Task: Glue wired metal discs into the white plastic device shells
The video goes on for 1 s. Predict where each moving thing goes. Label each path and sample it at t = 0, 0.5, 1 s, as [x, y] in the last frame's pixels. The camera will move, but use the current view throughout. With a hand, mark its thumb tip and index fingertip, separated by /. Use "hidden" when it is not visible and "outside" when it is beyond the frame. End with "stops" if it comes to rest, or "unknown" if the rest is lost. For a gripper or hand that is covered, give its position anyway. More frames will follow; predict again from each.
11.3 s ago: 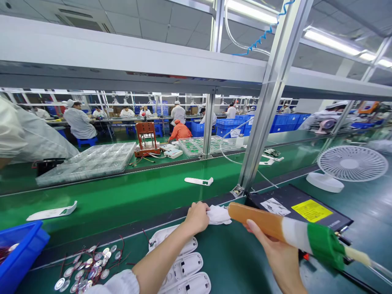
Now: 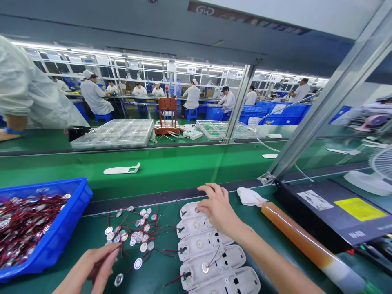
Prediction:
right hand: [201, 204]/[199, 209] [163, 268]/[167, 269] [206, 215]/[206, 221]

